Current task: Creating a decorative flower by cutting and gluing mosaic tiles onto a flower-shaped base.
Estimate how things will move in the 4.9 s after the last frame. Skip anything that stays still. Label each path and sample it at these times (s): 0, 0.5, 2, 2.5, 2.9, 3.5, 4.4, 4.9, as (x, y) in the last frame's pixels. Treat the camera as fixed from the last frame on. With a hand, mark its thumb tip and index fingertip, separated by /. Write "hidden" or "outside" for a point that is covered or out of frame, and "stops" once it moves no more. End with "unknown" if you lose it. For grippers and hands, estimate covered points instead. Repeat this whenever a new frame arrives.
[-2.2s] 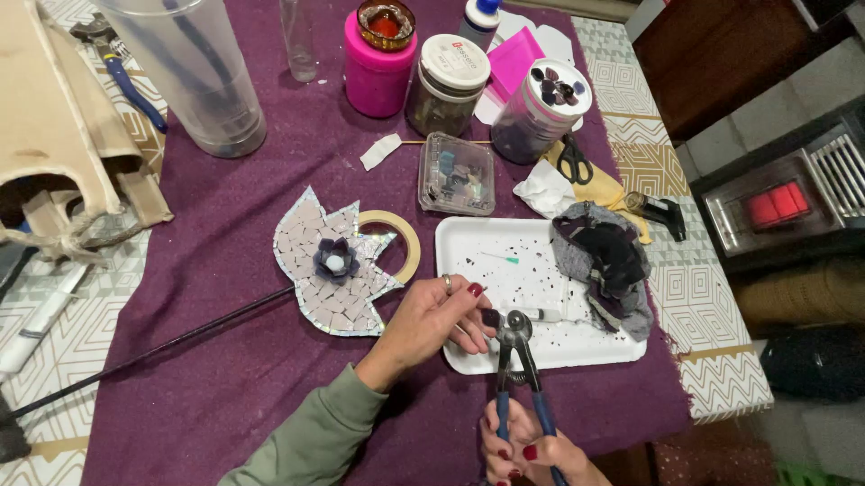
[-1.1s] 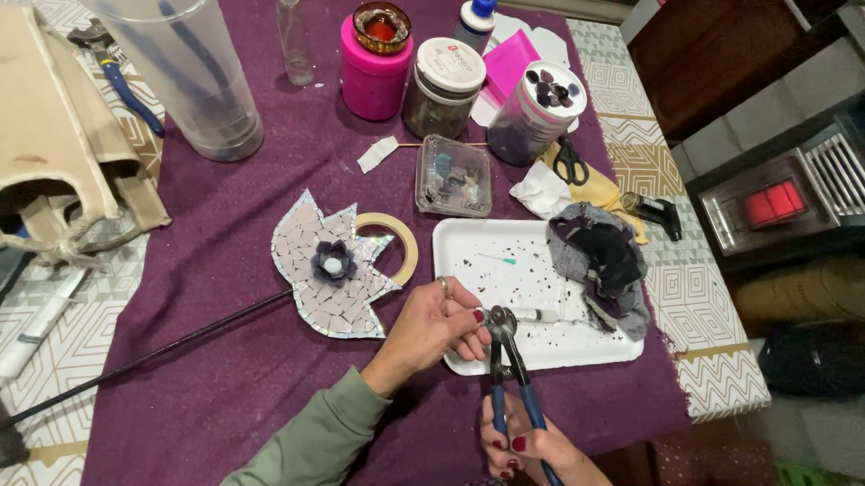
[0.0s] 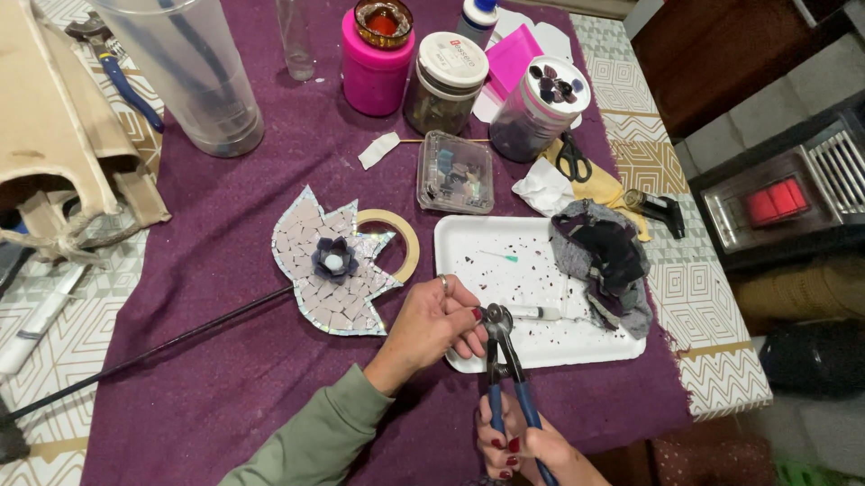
blue-handled wheeled tile nippers: (504, 362) (502, 360) (524, 364) (523, 364) (524, 367) (525, 368) (616, 320) (599, 313)
dark rounded mosaic tile: (484, 315) (483, 314) (477, 299) (478, 301) (476, 305) (478, 307) (531, 154) (559, 72)
left hand: (475, 313)/(475, 310) (475, 311)/(475, 310) (463, 298)/(485, 281) (466, 301)/(485, 283) (460, 292)/(481, 289) (450, 292)/(480, 286) (522, 151)/(514, 172) (566, 48)/(558, 54)
right hand: (537, 436)/(487, 420) (514, 438)/(500, 424) (544, 442)/(504, 421) (545, 440)/(504, 419) (544, 442)/(507, 424) (547, 439)/(507, 421) (598, 386)/(558, 357) unknown

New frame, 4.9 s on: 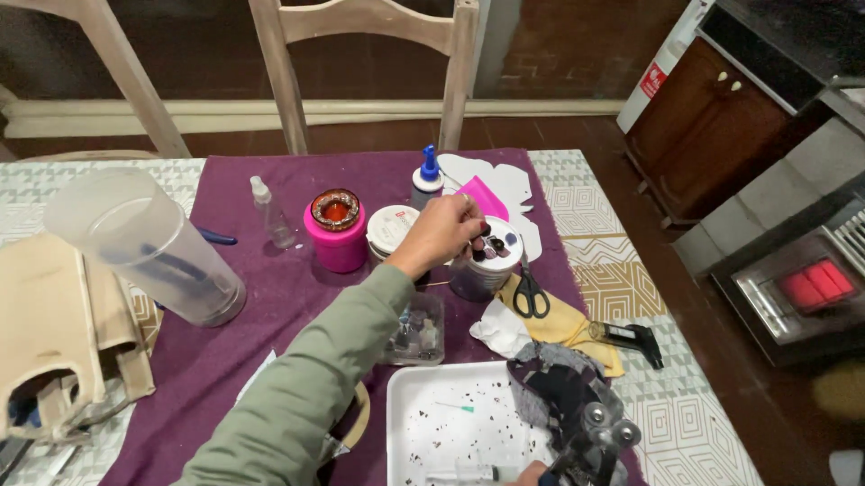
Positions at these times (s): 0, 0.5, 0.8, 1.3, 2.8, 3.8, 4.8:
blue-handled wheeled tile nippers: (571, 475) (578, 455) (519, 380) (495, 315) (521, 329) stops
clear hinged plastic box of tiles: (416, 331) (416, 331) (408, 332) (411, 337) (415, 350) (418, 351) (423, 354)
left hand: (480, 223)/(477, 227) (394, 264)/(399, 252) (347, 348)/(354, 310) (349, 326)/(367, 274) (344, 378)/(350, 368) (346, 315)/(364, 292) (377, 345)/(381, 343)

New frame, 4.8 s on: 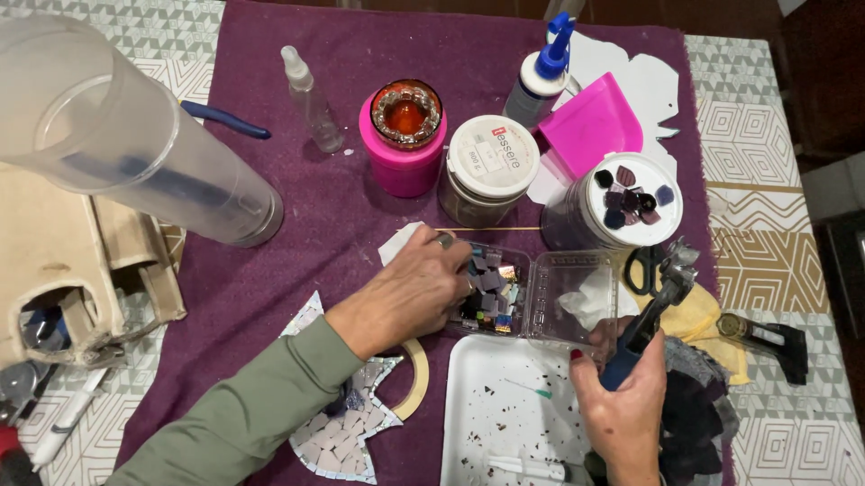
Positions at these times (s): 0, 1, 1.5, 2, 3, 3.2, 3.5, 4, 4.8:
left hand: (452, 298)/(457, 295) (468, 297)/(461, 301) (493, 298)/(492, 304) (471, 281)/(480, 281) (473, 301)/(463, 302) (469, 299)/(462, 299) (468, 309)/(458, 315) (466, 311)/(476, 297) (467, 311)/(483, 259)

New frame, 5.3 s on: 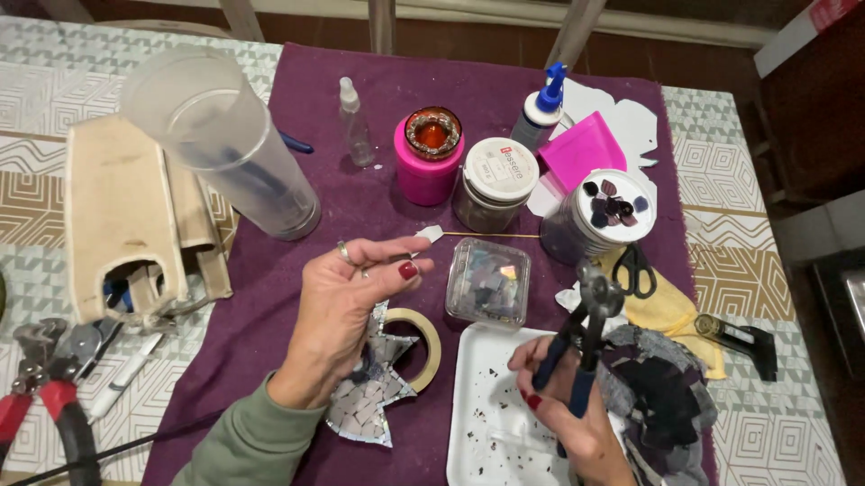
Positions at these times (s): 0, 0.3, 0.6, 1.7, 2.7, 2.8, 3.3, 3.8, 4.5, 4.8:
blue-handled wheeled tile nippers: (584, 337) (585, 413) (586, 476) (623, 423) (584, 428) stops
left hand: (407, 269)/(409, 251) (453, 343)/(454, 344) (504, 414)/(506, 418) (464, 438)/(477, 421) (315, 411)/(298, 369) stops
right hand: (542, 408)/(537, 357) outside/(537, 463) outside (593, 465)/(668, 430) (360, 442)/(361, 426) (355, 446)/(358, 429) (338, 449)/(346, 432) (342, 441)/(343, 427) (346, 437)/(352, 425) (345, 435)/(354, 420)

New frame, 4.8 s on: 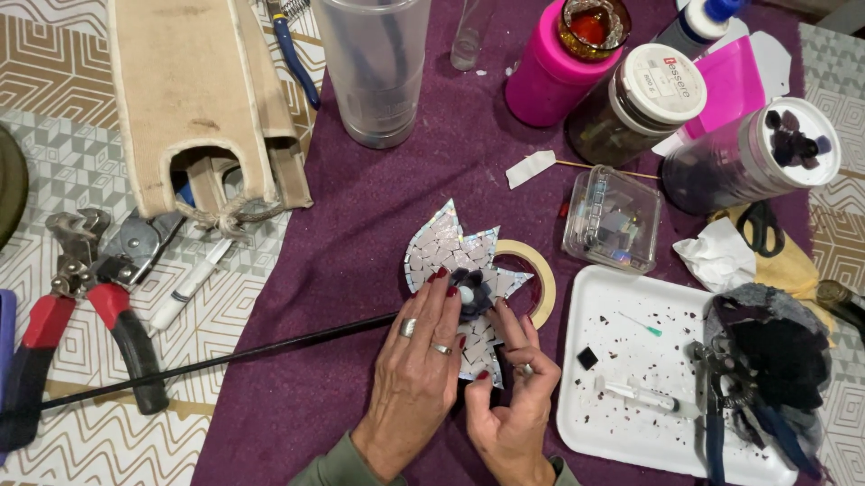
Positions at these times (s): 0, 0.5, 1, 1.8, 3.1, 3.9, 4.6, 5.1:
blue-handled wheeled tile nippers: (727, 394) (727, 394) (727, 394) (722, 386) (712, 456) (652, 470) (645, 465) (641, 459)
black square mosaic tile: (587, 358) (587, 358) (587, 358) hidden hidden (641, 407) (630, 401) (623, 395)
left hand: (456, 340)/(451, 289) (448, 339)/(444, 285) (447, 350)/(442, 331) (599, 391)/(600, 386) (662, 396)/(652, 398) (629, 403)/(637, 399) (623, 397)/(627, 393) (615, 391)/(620, 388)
right hand: (481, 370)/(506, 355) (485, 368)/(509, 356) (587, 420)/(612, 415) (691, 454)/(793, 429) outside outside outside outside

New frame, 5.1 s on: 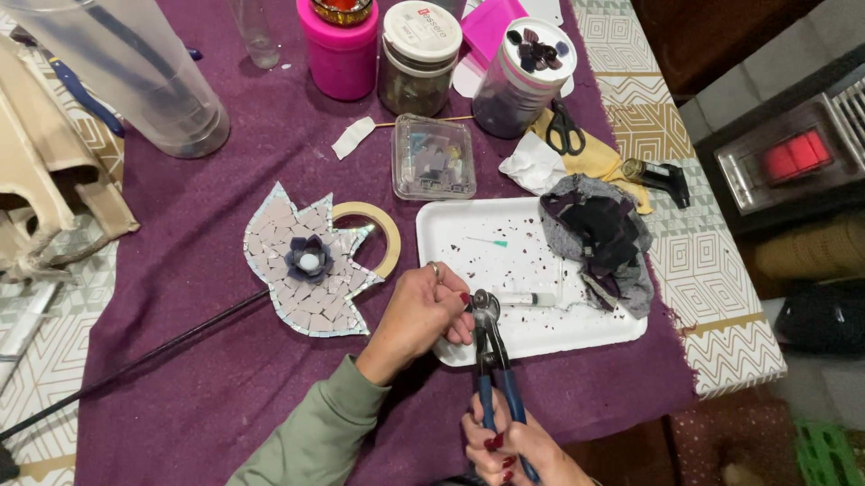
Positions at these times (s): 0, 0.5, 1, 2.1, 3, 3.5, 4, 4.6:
blue-handled wheeled tile nippers: (491, 347) (498, 355) (495, 355) (494, 354) (488, 354) (486, 349) (508, 352) (505, 359)
right hand: (507, 443)/(481, 417) (521, 442)/(485, 425) (523, 445)/(478, 422) (518, 450)/(471, 422) (503, 446)/(472, 422) (493, 447)/(483, 422) (537, 437)/(490, 418) (537, 436)/(485, 423)

